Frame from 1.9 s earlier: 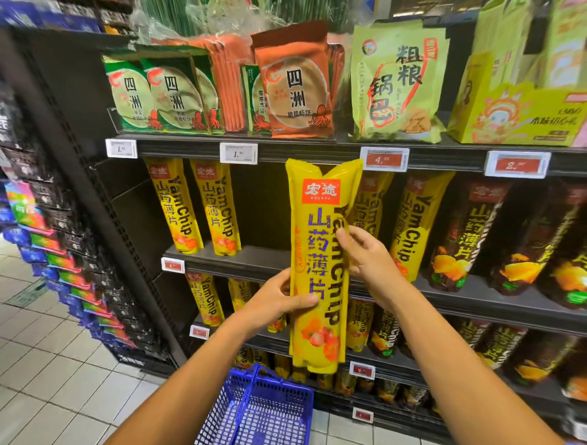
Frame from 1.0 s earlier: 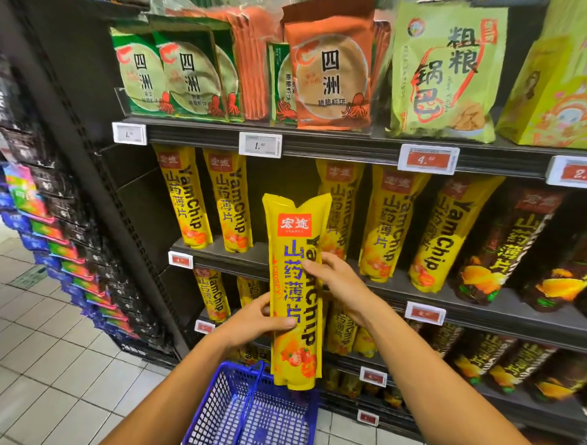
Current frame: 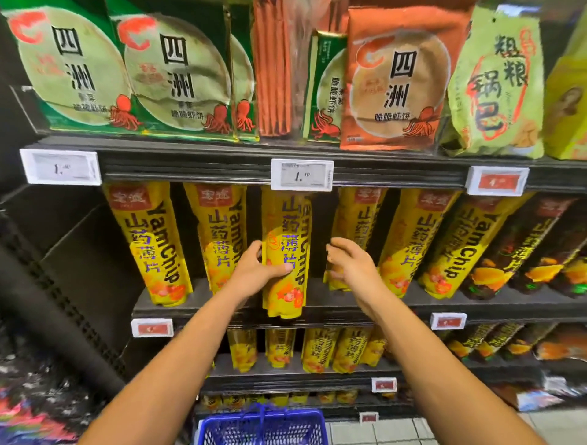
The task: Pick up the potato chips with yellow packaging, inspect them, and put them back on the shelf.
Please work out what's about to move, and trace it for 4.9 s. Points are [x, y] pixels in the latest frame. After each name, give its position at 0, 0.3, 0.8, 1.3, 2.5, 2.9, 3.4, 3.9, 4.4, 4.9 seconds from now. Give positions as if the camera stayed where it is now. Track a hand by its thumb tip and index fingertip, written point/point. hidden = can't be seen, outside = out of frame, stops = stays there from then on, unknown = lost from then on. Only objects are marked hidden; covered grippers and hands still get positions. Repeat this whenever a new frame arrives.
yellow YamChip bag: [286, 248] [286, 238] stops
yellow YamChip bag: [352, 229] [352, 229] [352, 229] [352, 229] [377, 269] [382, 283] [396, 325] [413, 383] [423, 351] [443, 334]
left hand: [295, 268]/[275, 249] [290, 265]/[271, 255] [289, 268]/[273, 260] [304, 292]/[307, 283] [387, 258]/[359, 255] [390, 275]/[366, 271] [403, 317]/[385, 305] [413, 369]/[386, 329] [447, 386]/[405, 326] [476, 374]/[445, 344]
right hand: [329, 249]/[330, 240] [349, 265]/[348, 256] [365, 265]/[365, 256] [381, 264]/[381, 253] [396, 274]/[389, 262] [404, 332]/[378, 308] [412, 405]/[385, 351] outside/[391, 407] [458, 421]/[445, 365] [462, 432]/[465, 370]

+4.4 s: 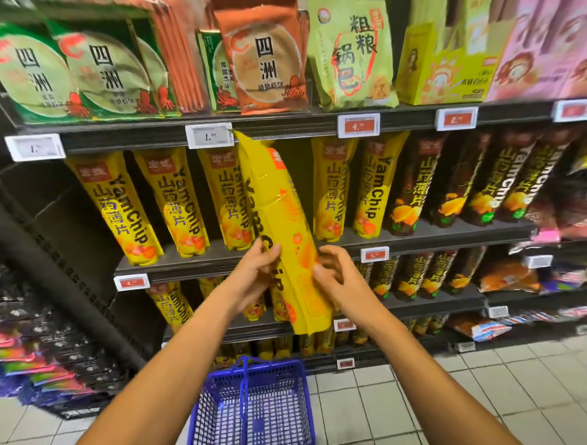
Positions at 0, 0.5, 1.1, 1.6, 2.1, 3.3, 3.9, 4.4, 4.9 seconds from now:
yellow YamChip bag: [286, 237] [295, 224] [315, 241] [323, 235] [329, 241] [355, 248] [372, 229] [381, 232] [373, 242]
left hand: [290, 248]/[291, 233] [308, 239]/[310, 236] [311, 218]/[309, 215] [334, 220]/[319, 207] [341, 228]/[324, 211] [358, 221]/[347, 215] [388, 230]/[355, 206] [415, 235]/[375, 216] [385, 258]/[355, 241]
right hand: [307, 275]/[314, 252] [316, 286]/[332, 256] [330, 293]/[324, 268] [334, 298]/[328, 260] [349, 239]/[349, 215] [391, 196]/[374, 167] [401, 178]/[383, 171] [409, 182]/[386, 174] [392, 205]/[379, 191]

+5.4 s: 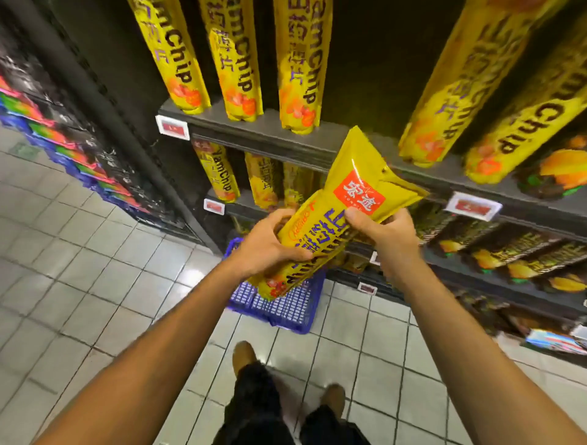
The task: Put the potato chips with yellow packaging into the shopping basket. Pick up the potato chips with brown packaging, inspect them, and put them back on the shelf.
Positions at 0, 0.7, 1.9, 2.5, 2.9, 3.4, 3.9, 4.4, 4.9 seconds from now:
yellow YamChip bag: [326, 220] [223, 249] [240, 266] [407, 333] stops
yellow YamChip bag: [463, 78] [463, 78] [463, 78] [463, 78] [463, 78] [463, 78] [478, 80] [459, 82] [448, 131]
left hand: [308, 260]/[296, 222] [220, 284]/[221, 263] [248, 280]/[246, 278] [227, 270]/[232, 267] [332, 224]/[338, 222] [458, 102]/[437, 72] [496, 79]/[490, 62] [492, 76]/[468, 77] [491, 67]/[469, 82]
right hand: [335, 219]/[349, 202] [232, 258]/[239, 250] [243, 267]/[243, 265] [280, 257]/[277, 251] [423, 194]/[413, 198] [535, 132]/[539, 124] [559, 109]/[567, 94] [550, 112]/[556, 97] [471, 172]/[471, 158]

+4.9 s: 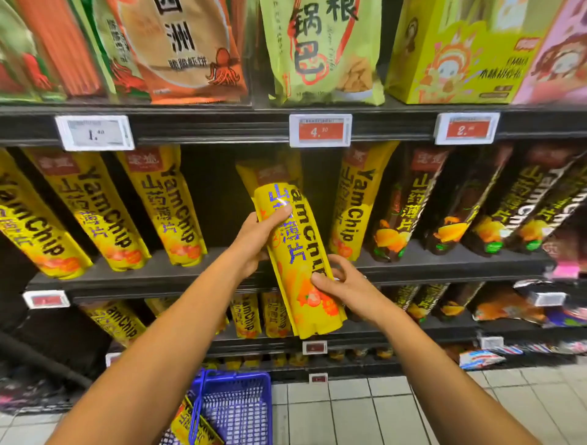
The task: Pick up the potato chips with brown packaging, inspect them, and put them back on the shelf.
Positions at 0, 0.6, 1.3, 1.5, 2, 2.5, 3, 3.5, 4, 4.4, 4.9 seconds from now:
yellow YamChip bag: [293, 248] [337, 283] [394, 283] [403, 266] [384, 250] [373, 277] [373, 269] [352, 243] [357, 257] [370, 256] [344, 249]
left hand: [294, 210]/[292, 214] [340, 271]/[327, 265] [419, 300]/[380, 275] [431, 294]/[393, 260] [415, 263]/[370, 237] [391, 271]/[356, 246] [395, 276]/[360, 245] [392, 284]/[354, 250] [393, 277]/[345, 254] [395, 269]/[360, 251] [367, 263]/[335, 240]
right hand: [313, 280]/[320, 259] [356, 306]/[341, 298] [435, 345]/[388, 304] [439, 337]/[393, 288] [424, 322]/[372, 278] [407, 335]/[358, 289] [407, 339]/[361, 282] [368, 315]/[381, 251] [397, 307]/[370, 276] [428, 332]/[394, 279] [367, 336]/[346, 270]

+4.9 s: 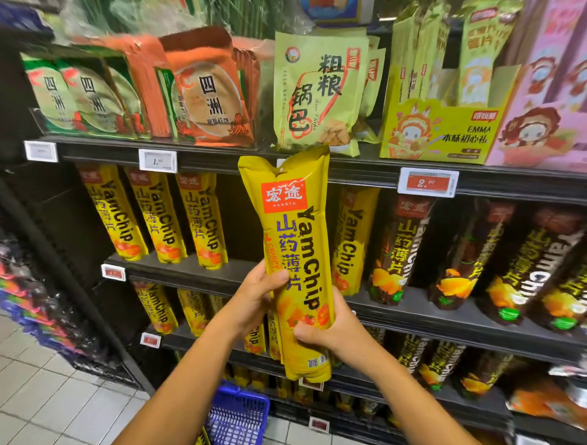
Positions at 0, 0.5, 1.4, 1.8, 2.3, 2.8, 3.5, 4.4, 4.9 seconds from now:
yellow YamChip bag: [296, 264] [262, 252] [237, 257] [236, 254] [231, 278] [245, 264] [239, 266] [210, 305] [226, 281]
left hand: [294, 272]/[297, 258] [254, 263]/[267, 241] [213, 245]/[248, 243] [232, 250]/[238, 232] [228, 269]/[232, 241] [238, 303]/[235, 244] [228, 287]/[234, 236] [194, 249]/[223, 273] [211, 254]/[230, 286]
right hand: [288, 334]/[304, 285] [237, 321]/[273, 277] [232, 309]/[252, 287] [233, 293]/[256, 274] [230, 315]/[242, 293] [218, 321]/[243, 286] [236, 279]/[229, 254] [205, 250]/[185, 283] [203, 265]/[192, 298]

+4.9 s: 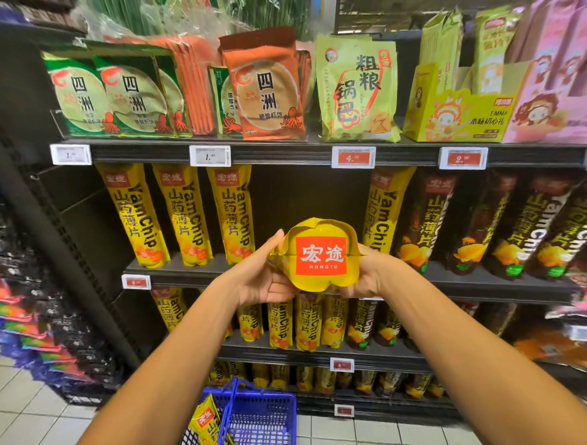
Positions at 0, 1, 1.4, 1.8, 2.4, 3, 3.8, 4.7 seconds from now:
yellow YamChip bag: [319, 255] [305, 260] [317, 252] [325, 219] [312, 216] stops
yellow YamChip bag: [384, 213] [384, 213] [384, 213] [384, 213] [384, 213] [384, 213] [387, 219] [409, 259]
left hand: [284, 239]/[298, 268] [309, 258]/[303, 236] [319, 236]/[309, 230] [325, 206]/[316, 207] [312, 214]/[306, 208] [296, 225]/[292, 220] [387, 213]/[366, 215] [394, 227]/[374, 237]
right hand: [316, 237]/[310, 267] [310, 298]/[307, 259] [318, 274]/[318, 262] [323, 237]/[329, 226] [312, 238]/[319, 230] [360, 241]/[364, 228] [437, 248]/[434, 245] [418, 284]/[400, 274]

